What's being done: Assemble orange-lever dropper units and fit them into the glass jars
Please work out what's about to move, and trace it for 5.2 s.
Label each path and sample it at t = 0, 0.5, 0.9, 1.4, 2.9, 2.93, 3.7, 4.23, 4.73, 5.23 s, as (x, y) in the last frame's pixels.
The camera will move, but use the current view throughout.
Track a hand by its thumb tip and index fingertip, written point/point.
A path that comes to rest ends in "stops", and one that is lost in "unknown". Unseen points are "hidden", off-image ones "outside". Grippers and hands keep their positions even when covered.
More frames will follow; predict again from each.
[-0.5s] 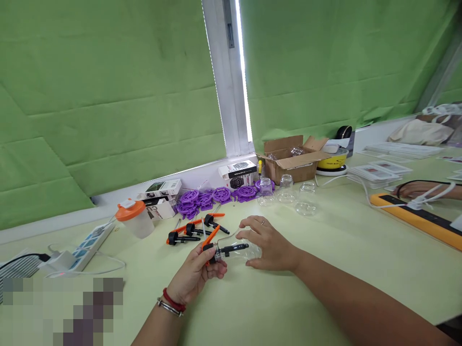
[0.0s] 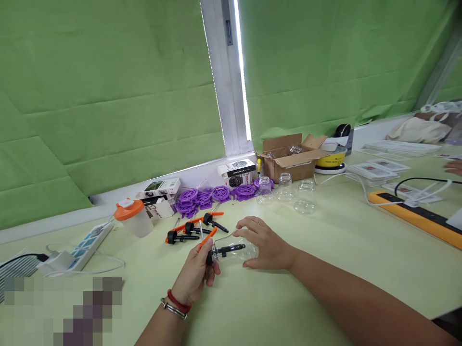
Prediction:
right hand: (245, 267)/(234, 238) (250, 267)/(241, 228) (251, 266)/(244, 230) (249, 261)/(243, 235) (244, 262)/(241, 232) (244, 262)/(241, 232) (242, 265)/(240, 234) (240, 257)/(241, 236) (237, 245)/(240, 235) (252, 263)/(242, 230)

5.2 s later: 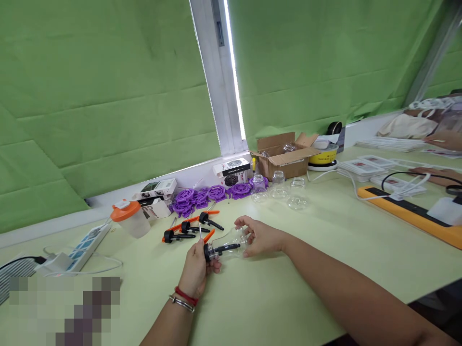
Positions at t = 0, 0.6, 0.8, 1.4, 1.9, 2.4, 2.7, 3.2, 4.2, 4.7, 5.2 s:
left hand: (204, 237)/(212, 245) (205, 237)/(214, 245) (205, 237)/(214, 246) (205, 237)/(212, 247) (205, 237)/(212, 247) (205, 237)/(213, 248) (205, 236)/(213, 247) (205, 237)/(212, 249) (204, 235)/(212, 247) (206, 235)/(206, 249) (200, 234)/(198, 249)
right hand: (245, 258)/(236, 228) (241, 245)/(238, 235) (239, 238)/(240, 238) (240, 230)/(239, 227) (248, 253)/(240, 228) (244, 243)/(237, 229) (243, 242)/(238, 232) (241, 235)/(246, 241) (247, 260)/(234, 226) (245, 259)/(235, 227) (241, 267)/(232, 228)

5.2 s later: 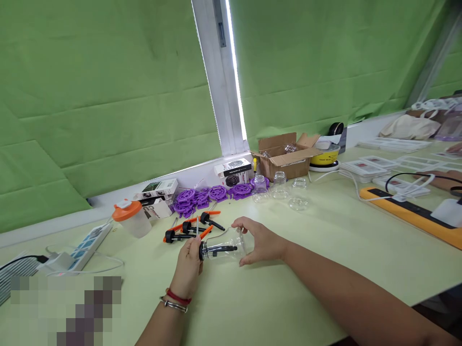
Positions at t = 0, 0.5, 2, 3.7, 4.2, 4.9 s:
right hand: (242, 268)/(233, 229) (240, 248)/(230, 240) (240, 254)/(230, 224) (239, 227)/(236, 235) (243, 247)/(235, 229) (240, 226)/(235, 223)

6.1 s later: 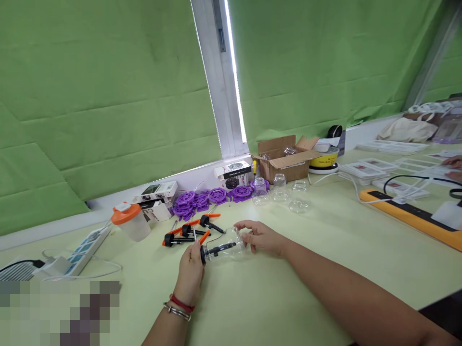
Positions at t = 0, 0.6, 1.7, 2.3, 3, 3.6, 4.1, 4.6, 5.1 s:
right hand: (240, 238)/(235, 230) (240, 231)/(239, 237) (241, 240)/(236, 236) (242, 244)/(234, 227) (239, 235)/(233, 234) (245, 256)/(233, 224) (240, 234)/(237, 245) (241, 240)/(233, 224) (240, 237)/(234, 234)

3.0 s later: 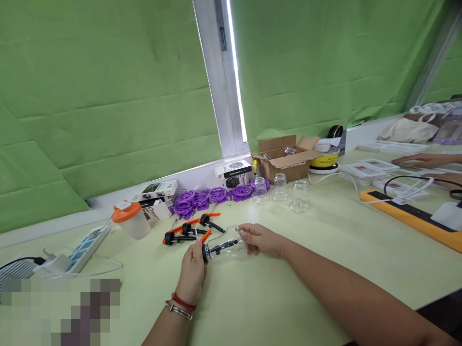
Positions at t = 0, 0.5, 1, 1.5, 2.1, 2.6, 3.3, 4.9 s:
right hand: (239, 234)/(233, 233) (245, 254)/(233, 223) (240, 233)/(237, 243) (241, 239)/(233, 223) (240, 236)/(234, 233) (242, 248)/(233, 223) (240, 232)/(240, 245) (238, 227)/(234, 234)

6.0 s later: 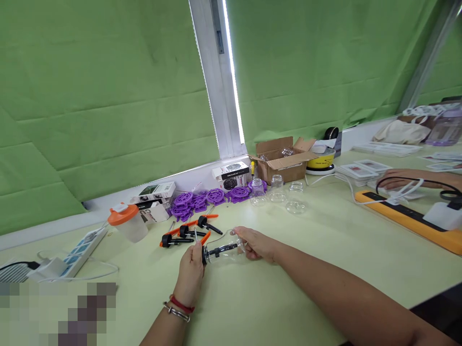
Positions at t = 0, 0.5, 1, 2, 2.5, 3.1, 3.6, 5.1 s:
black dropper unit with orange lever: (206, 254) (206, 252) (209, 241) (238, 191) (238, 191) (238, 191) (238, 191) (206, 250)
clear glass jar: (229, 247) (228, 247) (228, 239) (241, 207) stops
black dropper unit with orange lever: (204, 222) (204, 222) (204, 222) (204, 222) (204, 223) (197, 251) (200, 247) (205, 251)
clear glass jar: (295, 199) (295, 199) (295, 199) (295, 199) (295, 199) (295, 199) (296, 198) (232, 244)
left hand: (201, 239)/(204, 254) (201, 239)/(204, 254) (208, 244)/(206, 241) (209, 245)/(201, 237) (207, 244)/(198, 239) (200, 240)/(202, 244) (203, 239)/(203, 247) (205, 240)/(209, 246)
right hand: (236, 226)/(232, 236) (236, 229)/(231, 234) (235, 252)/(226, 225) (238, 213)/(248, 197) (220, 232)/(221, 234) (225, 243)/(221, 245) (282, 205)/(309, 190) (244, 261)/(231, 230)

